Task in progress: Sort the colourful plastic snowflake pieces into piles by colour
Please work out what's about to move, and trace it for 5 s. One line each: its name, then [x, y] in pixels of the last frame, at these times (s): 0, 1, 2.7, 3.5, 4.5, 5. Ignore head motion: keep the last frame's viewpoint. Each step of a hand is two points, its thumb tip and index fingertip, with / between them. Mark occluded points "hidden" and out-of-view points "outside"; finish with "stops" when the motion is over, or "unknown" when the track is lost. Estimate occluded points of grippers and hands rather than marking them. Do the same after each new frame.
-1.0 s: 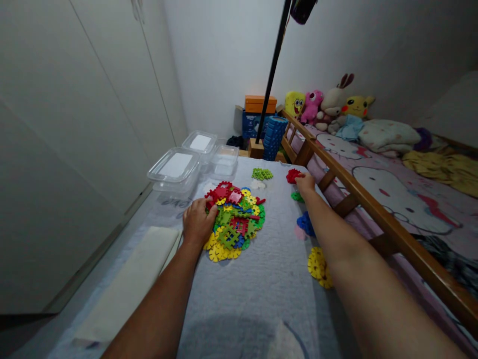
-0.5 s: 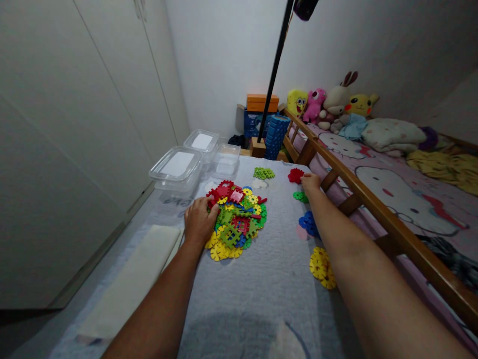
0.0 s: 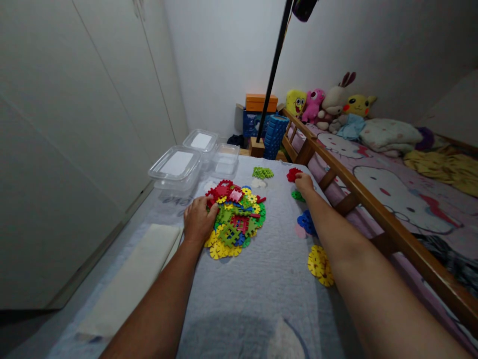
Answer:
red snowflake piece: [261, 199] [262, 198] [298, 179] hidden hidden hidden
red snowflake piece: hidden hidden hidden [259, 197] [302, 179] hidden
right hand: [295, 182]/[292, 178] [268, 200]/[266, 200] [297, 176]/[296, 176] [261, 201]/[257, 200] [298, 176]/[301, 175] [293, 179]/[294, 176]

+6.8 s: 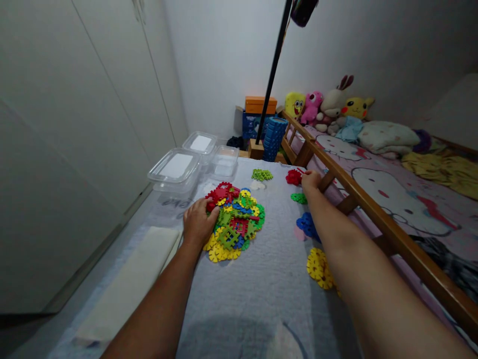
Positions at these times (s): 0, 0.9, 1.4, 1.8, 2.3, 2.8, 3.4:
yellow snowflake piece: hidden hidden [255, 211] [256, 213] [256, 214] [272, 218] [337, 264]
right hand: [301, 175]/[300, 174] [263, 198]/[259, 198] [256, 213]/[254, 207] [256, 216]/[255, 216] [258, 217]/[259, 216] [276, 217]/[276, 216] [348, 268]/[342, 264]

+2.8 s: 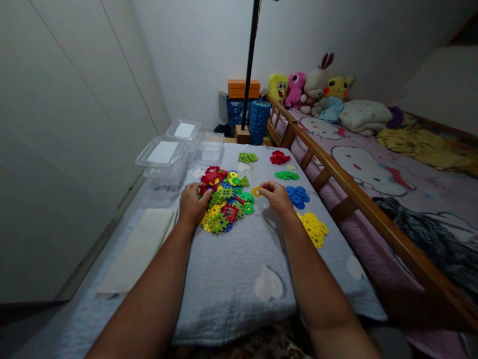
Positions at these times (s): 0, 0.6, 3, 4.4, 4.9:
yellow snowflake piece: [256, 191] [311, 222] hidden hidden hidden
lime green plastic piece: [243, 182] [243, 182] [249, 163] hidden hidden
red gear-shaped piece: hidden hidden [209, 178] [202, 187] [209, 187]
right hand: [259, 190]/[260, 190] [318, 223]/[315, 222] [248, 160]/[247, 160] [211, 182]/[212, 180] [228, 184]/[220, 181]

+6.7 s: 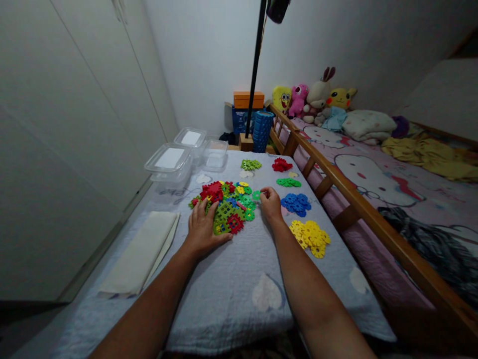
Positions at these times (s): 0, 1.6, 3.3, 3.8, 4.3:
left hand: [229, 234]/[218, 203] [222, 222]/[214, 201] [225, 227]/[218, 202] stops
right hand: [262, 195]/[260, 192] [250, 204]/[247, 197] unknown

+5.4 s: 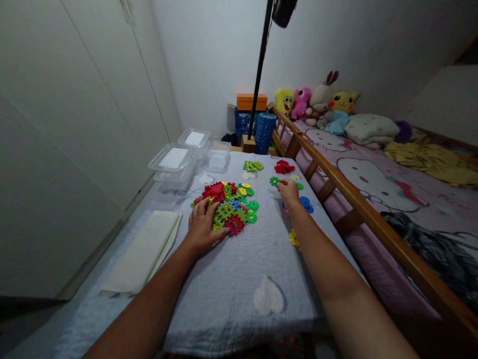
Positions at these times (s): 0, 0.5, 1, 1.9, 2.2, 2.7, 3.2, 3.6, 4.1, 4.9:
green snowflake piece: [253, 205] [253, 205] [253, 205] [254, 205] [280, 185] [301, 185] stops
green snowflake piece: [252, 217] [252, 217] [252, 217] [252, 217] [252, 217] [252, 217] [252, 217] [252, 217] [252, 215] [260, 202]

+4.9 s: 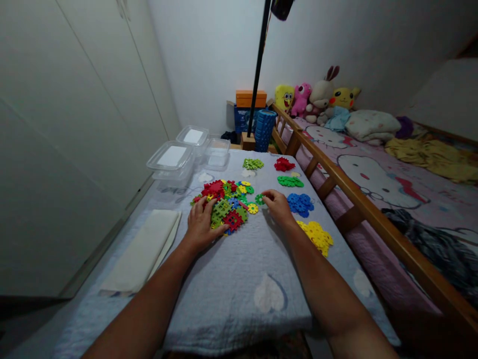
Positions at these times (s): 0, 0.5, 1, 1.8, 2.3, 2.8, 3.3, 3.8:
green snowflake piece: [260, 199] [293, 179] [287, 180] hidden hidden hidden hidden hidden
yellow snowflake piece: [252, 208] [252, 208] [252, 208] [251, 207] [253, 206] [297, 219] [304, 230] [310, 229]
right hand: [263, 198]/[261, 196] [294, 180]/[297, 177] unknown

